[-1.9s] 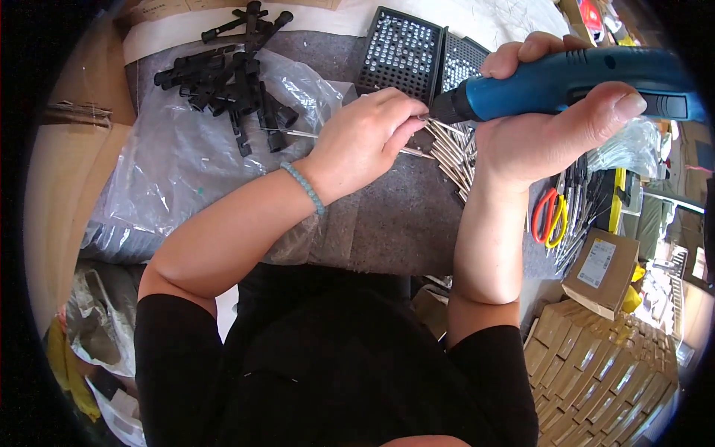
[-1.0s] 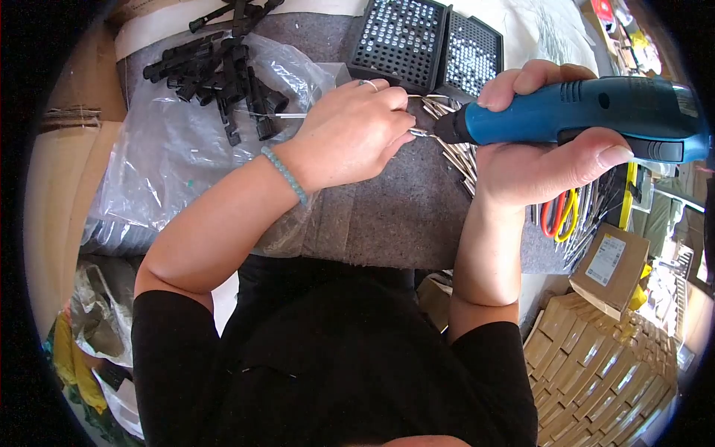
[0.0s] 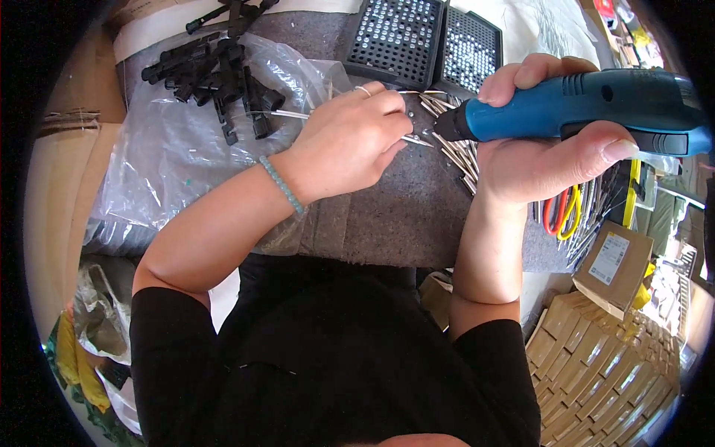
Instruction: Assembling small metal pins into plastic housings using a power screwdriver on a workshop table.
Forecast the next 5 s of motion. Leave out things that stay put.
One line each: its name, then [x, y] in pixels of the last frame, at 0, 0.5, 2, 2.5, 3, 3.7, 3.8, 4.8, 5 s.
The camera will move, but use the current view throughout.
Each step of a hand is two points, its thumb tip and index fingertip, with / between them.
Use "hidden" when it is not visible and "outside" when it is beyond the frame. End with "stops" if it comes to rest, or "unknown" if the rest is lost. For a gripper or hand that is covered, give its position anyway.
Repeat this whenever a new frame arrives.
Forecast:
blue power screwdriver: [575, 108] [590, 104] [567, 83] [561, 81] [556, 79] [555, 67] [555, 66] [579, 89] [579, 89]
left hand: [398, 146]/[400, 134] [403, 138]/[402, 132] [401, 137]/[398, 127] [400, 137]/[397, 130] [400, 137]/[396, 133] [399, 137]/[398, 126] [399, 137]/[398, 126] [409, 115]/[406, 103] [411, 116]/[406, 105]
right hand: [625, 156]/[553, 55] [647, 198]/[629, 52] [624, 152]/[543, 20] unknown

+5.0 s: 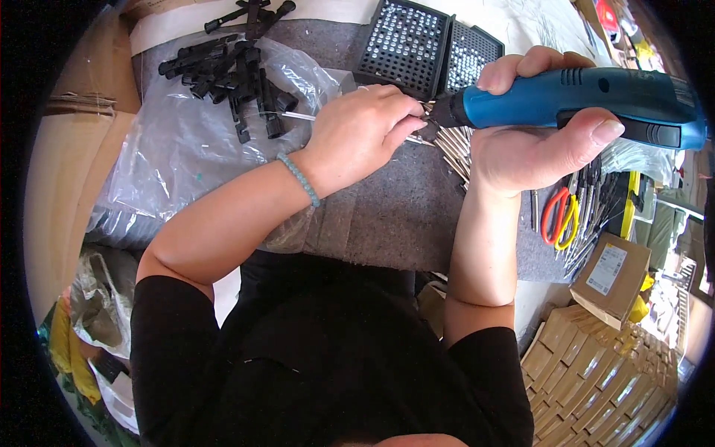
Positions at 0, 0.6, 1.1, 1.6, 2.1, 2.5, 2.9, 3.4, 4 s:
blue power screwdriver: [570, 98] [577, 99] [567, 95] [555, 88] [551, 86] [552, 89] [551, 87] [550, 92] [551, 96]
left hand: [415, 125]/[411, 114] [411, 134]/[410, 121] [403, 139]/[403, 126] [402, 136]/[402, 126] [403, 134]/[401, 124] [405, 132]/[402, 121] [408, 141]/[405, 125] [420, 141]/[414, 125] [419, 142]/[417, 124]
right hand: [615, 135]/[562, 46] [626, 154]/[591, 51] [612, 153]/[556, 43] [606, 129]/[527, 49] [593, 125]/[506, 49] [605, 162]/[521, 53] [592, 145]/[505, 53] [567, 122]/[545, 49] [563, 127]/[540, 52]

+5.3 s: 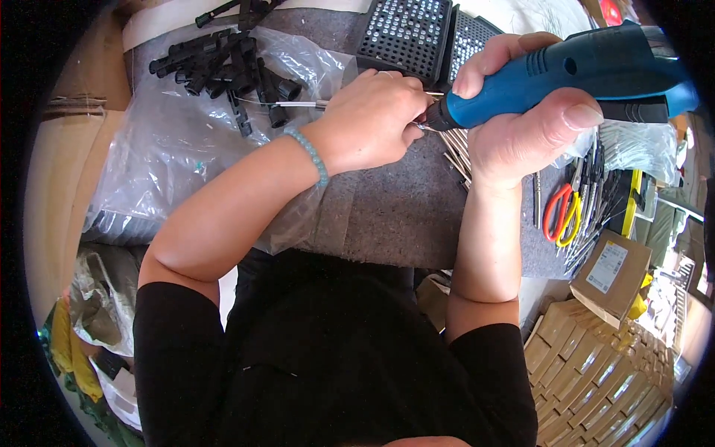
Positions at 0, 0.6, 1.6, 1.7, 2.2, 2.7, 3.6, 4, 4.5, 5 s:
blue power screwdriver: [559, 77] [566, 88] [615, 122] [613, 116] [642, 142] [581, 92] [574, 86] [570, 86] [587, 100] [591, 104]
right hand: [607, 139]/[508, 36] [599, 158]/[526, 44] [649, 166]/[602, 57] [651, 162]/[615, 55] [699, 199]/[652, 75] [606, 99]/[564, 43] [587, 99]/[549, 37] [580, 111]/[538, 33] [633, 136]/[587, 40] [637, 147]/[603, 42]

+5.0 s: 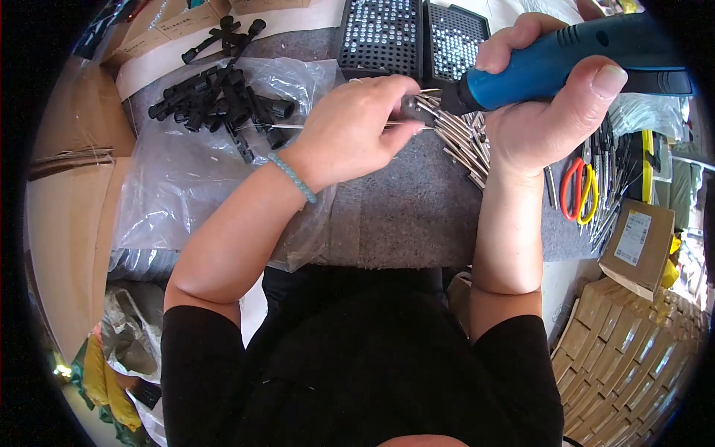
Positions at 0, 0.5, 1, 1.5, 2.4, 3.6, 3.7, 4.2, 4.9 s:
blue power screwdriver: [570, 61] [554, 58] [533, 50] [527, 46] [584, 66] [545, 37] [564, 29] outside [531, 10]
left hand: [410, 123]/[403, 113] [397, 126]/[395, 115] [398, 127]/[394, 117] [400, 128]/[395, 119] [409, 124]/[399, 104] [393, 135]/[401, 121] [394, 134]/[402, 121] [394, 129]/[398, 117] [396, 126]/[400, 113]
right hand: [627, 93]/outside [603, 83]/outside [566, 61]/outside [570, 71]/[483, 8] [637, 107]/[556, 10] unknown

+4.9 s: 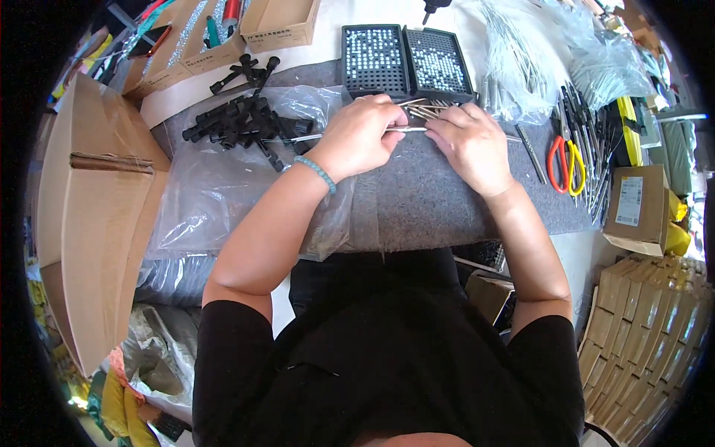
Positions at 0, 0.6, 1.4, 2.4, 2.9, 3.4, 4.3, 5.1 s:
right hand: [435, 138]/[436, 130] [505, 134]/[509, 118] [419, 142]/[423, 127] [414, 146]/[418, 128] [413, 146]/[418, 130] [412, 147]/[415, 133] [450, 119]/[455, 115] [432, 142]/[427, 134]

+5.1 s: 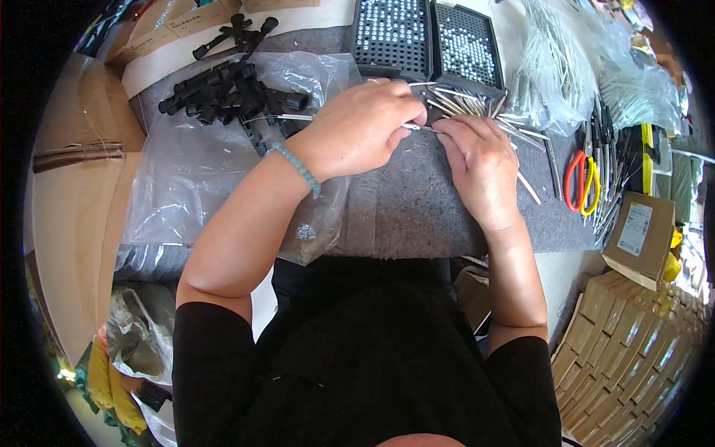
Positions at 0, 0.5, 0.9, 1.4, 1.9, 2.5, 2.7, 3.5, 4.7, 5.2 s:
blue power screwdriver: [526, 18] [526, 18] [526, 18] [526, 18] hidden outside [567, 13] [567, 23] [562, 80] [552, 75]

